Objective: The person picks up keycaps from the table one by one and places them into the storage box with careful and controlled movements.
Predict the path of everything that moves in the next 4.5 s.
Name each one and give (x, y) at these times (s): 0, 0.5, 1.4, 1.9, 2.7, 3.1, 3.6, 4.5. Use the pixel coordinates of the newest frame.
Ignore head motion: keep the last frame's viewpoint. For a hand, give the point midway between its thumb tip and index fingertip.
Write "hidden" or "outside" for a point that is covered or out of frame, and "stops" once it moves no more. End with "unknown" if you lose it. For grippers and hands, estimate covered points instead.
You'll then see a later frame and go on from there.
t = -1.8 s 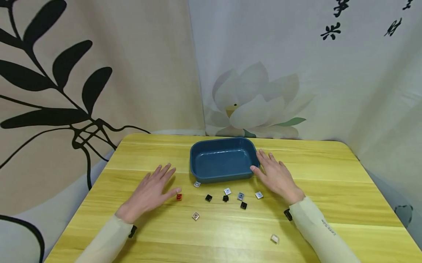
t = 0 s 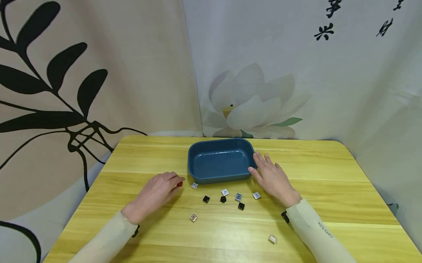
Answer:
red keycap: (179, 184) (202, 169) (215, 163) (216, 165) (217, 168) stops
left hand: (179, 184) (199, 171) (213, 164) (213, 166) (204, 156) (189, 162) (180, 175) (192, 191)

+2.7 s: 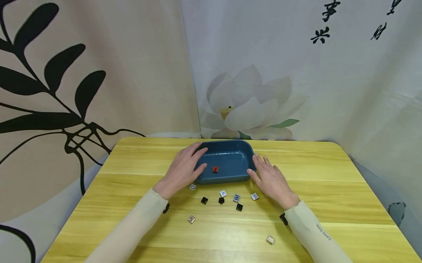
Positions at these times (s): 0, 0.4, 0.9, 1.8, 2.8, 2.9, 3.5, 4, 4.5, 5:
left hand: (202, 157) (187, 163) (178, 176) (191, 192) (184, 192) (185, 192) (190, 183) (202, 175) (210, 166) (211, 162)

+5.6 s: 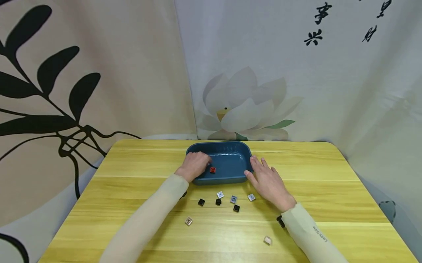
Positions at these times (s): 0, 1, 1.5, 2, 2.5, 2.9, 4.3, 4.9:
beige keycap: (189, 221) (189, 221) (189, 221) (189, 221) hidden hidden (204, 167) (206, 168)
left hand: (206, 163) (192, 172) (188, 190) (192, 220) (187, 221) (189, 211) (201, 168) (203, 169)

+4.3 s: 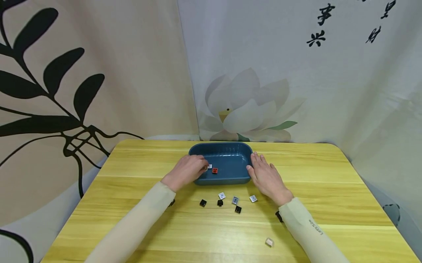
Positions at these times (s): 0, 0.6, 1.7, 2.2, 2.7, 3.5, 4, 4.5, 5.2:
black keycap: (203, 203) (203, 203) (203, 203) (203, 203) (203, 203) hidden hidden hidden (204, 166)
left hand: (203, 169) (205, 170) (210, 174) (210, 194) (208, 204) (200, 206) (199, 202) (202, 183) (202, 165)

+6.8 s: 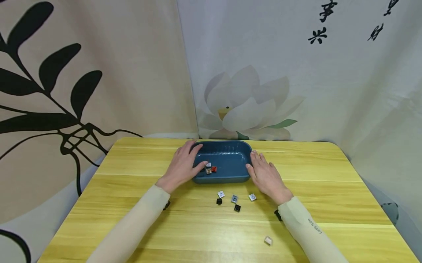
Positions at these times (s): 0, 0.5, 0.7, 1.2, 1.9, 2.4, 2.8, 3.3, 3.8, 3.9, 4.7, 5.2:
white keycap: (253, 197) (253, 197) (253, 197) (253, 197) (253, 197) (253, 197) (253, 200) (251, 193) (248, 185) (246, 181) (232, 164) (228, 161)

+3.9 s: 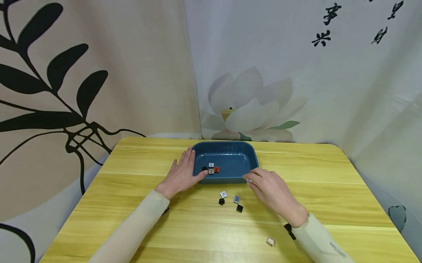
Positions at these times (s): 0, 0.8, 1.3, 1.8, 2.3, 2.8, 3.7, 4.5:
white keycap: (249, 181) (235, 164) (231, 161) (230, 163) stops
right hand: (242, 181) (228, 165) (223, 162) (223, 163) (222, 163) (231, 163) (250, 192) (257, 231)

